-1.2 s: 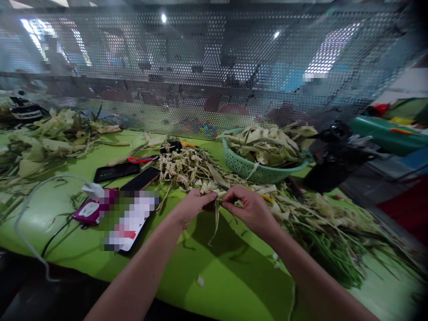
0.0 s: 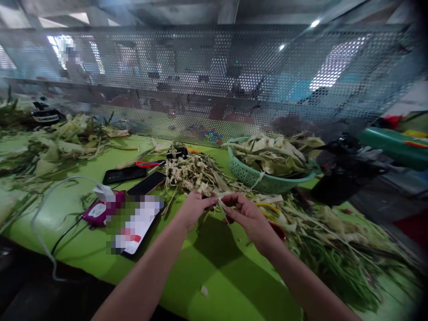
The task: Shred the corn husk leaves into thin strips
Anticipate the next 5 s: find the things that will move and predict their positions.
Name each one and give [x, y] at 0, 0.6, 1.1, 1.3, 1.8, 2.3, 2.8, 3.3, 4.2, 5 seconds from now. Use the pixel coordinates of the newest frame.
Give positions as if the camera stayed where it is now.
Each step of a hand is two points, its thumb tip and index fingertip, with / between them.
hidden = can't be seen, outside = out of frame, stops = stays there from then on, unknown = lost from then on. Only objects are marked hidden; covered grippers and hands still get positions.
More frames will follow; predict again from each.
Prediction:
small corn husk strip: [220, 202] [218, 201] [216, 197] [222, 200] [222, 200] [228, 205] [233, 204] [232, 202] [226, 200] [226, 199]
left hand: [223, 197]/[217, 199] [215, 191]/[211, 190] [206, 187]/[203, 186] [222, 204]/[218, 200] [231, 209]/[228, 210] [225, 217]/[224, 220] [232, 210]/[231, 209] [234, 206]/[231, 204] [224, 196]/[221, 195] [226, 197]/[222, 197]
right hand: [224, 207]/[224, 202] [230, 200]/[229, 199] [233, 202]/[235, 204] [235, 197]/[231, 191] [231, 201]/[228, 190] [231, 204]/[236, 208] [238, 197]/[241, 201] [233, 201]/[238, 203] [229, 204]/[227, 203] [230, 204]/[229, 202]

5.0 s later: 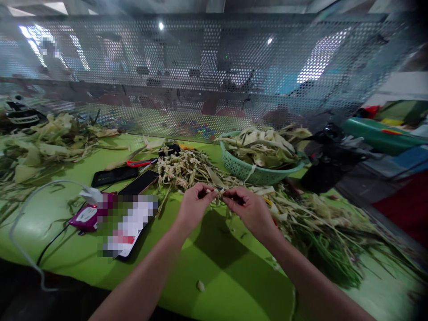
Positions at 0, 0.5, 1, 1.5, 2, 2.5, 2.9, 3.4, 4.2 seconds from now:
small corn husk strip: [219, 193] [220, 194] [219, 196] [218, 194] [219, 193] [218, 193] [208, 187] [206, 184] [212, 187]
scissors with red and yellow handles: [263, 202] [263, 202] [263, 202] [263, 202] [263, 202] [263, 202] [241, 201] [240, 202] hidden
left hand: [219, 192]/[216, 192] [217, 190]/[214, 190] [217, 190]/[214, 194] [219, 192]/[215, 195] [217, 190]/[215, 190] [222, 192]/[217, 192] [208, 184]/[208, 185] [207, 183]/[208, 186] [213, 186]/[212, 187]
right hand: [223, 198]/[222, 197] [225, 195]/[225, 198] [222, 198]/[223, 198] [222, 198]/[223, 197] [222, 196]/[223, 197] [221, 197]/[222, 197] [244, 194]/[242, 196] [259, 213]/[247, 195] unknown

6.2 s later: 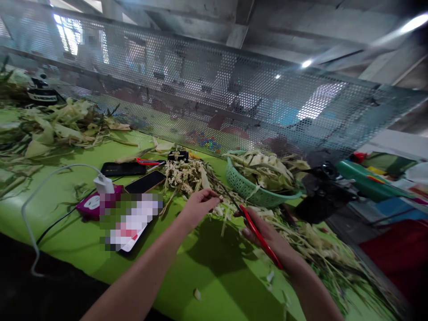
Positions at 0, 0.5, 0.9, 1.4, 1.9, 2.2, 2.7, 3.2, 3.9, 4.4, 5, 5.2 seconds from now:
small corn husk strip: [221, 202] [221, 207] [221, 206] [220, 202] [231, 214] [231, 214] [236, 216] [234, 215] [218, 236] stops
left hand: [222, 200]/[220, 200] [220, 205]/[219, 205] [222, 203]/[220, 206] [218, 202]/[222, 198] [234, 217]/[228, 210] [235, 218]/[229, 211] [242, 222]/[235, 222] [231, 223]/[230, 224] [220, 230]/[212, 219] [221, 232]/[213, 221] [221, 232]/[215, 220] [222, 234]/[219, 223]
right hand: [240, 228]/[234, 210] [239, 230]/[229, 219] [236, 231]/[235, 228] [246, 219]/[243, 206] [237, 213]/[234, 213] [237, 214]/[235, 218] [241, 211]/[241, 214] [239, 210]/[239, 212] [220, 246]/[220, 245] [226, 240]/[224, 242] [218, 249]/[223, 256] [217, 248]/[225, 257]

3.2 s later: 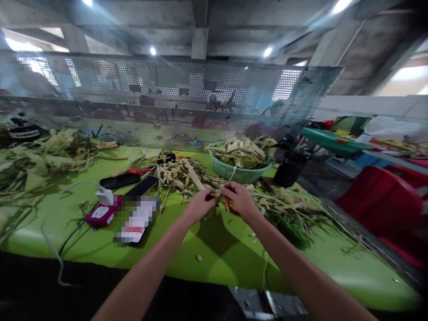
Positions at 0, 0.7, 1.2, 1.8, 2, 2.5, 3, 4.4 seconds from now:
small corn husk strip: [218, 193] [207, 212] [208, 212] [208, 213] [209, 213] [207, 213] [206, 213] [210, 213]
left hand: [217, 200]/[216, 201] [206, 205]/[201, 201] [208, 207]/[202, 202] [208, 208]/[204, 201] [210, 209]/[207, 202] [209, 208]/[208, 204] [206, 204]/[204, 199] [212, 210]/[209, 211]
right hand: [220, 188]/[221, 190] [210, 218]/[211, 219] [214, 213]/[215, 216] [208, 220]/[214, 226] [207, 220]/[216, 226] [209, 218]/[215, 223] [208, 228]/[207, 220] [211, 218]/[210, 220]

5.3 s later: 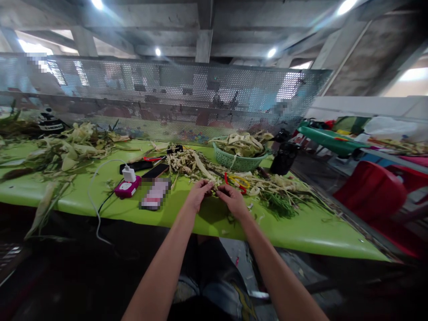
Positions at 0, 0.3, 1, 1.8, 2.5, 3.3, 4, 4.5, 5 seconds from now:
left hand: [215, 183]/[212, 186] [216, 184]/[212, 186] [217, 184]/[214, 189] [217, 183]/[214, 187] [215, 182]/[213, 185] [219, 186]/[216, 188] [222, 191]/[218, 191] [221, 188]/[221, 190] [223, 192]/[218, 191]
right hand: [216, 192]/[216, 191] [216, 191]/[216, 191] [219, 189]/[218, 193] [217, 189]/[218, 192] [219, 188]/[218, 191] [221, 186]/[221, 187] [221, 186]/[222, 187] stops

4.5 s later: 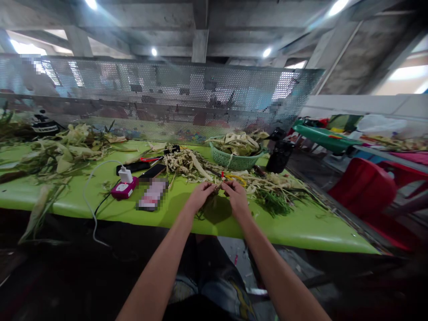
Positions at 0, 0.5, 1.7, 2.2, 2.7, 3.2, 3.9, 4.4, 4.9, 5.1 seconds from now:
small corn husk strip: [219, 185] [217, 185] [210, 186] [210, 188] [208, 187] [209, 188] [209, 186] [211, 186] stops
left hand: [218, 187]/[218, 189] [220, 191]/[215, 190] [209, 181]/[205, 181] [211, 182]/[207, 181] [207, 180]/[203, 180] [209, 180]/[205, 181] [207, 179]/[204, 176] [214, 184]/[208, 179] [217, 188]/[214, 181] [213, 186]/[213, 183]
right hand: [222, 183]/[223, 186] [220, 183]/[222, 187] [214, 188]/[214, 191] [211, 191]/[213, 195] [208, 196]/[212, 198] [212, 189]/[213, 192] [217, 186]/[218, 191] [213, 189]/[213, 191] [216, 187]/[217, 187] [219, 185]/[219, 184]

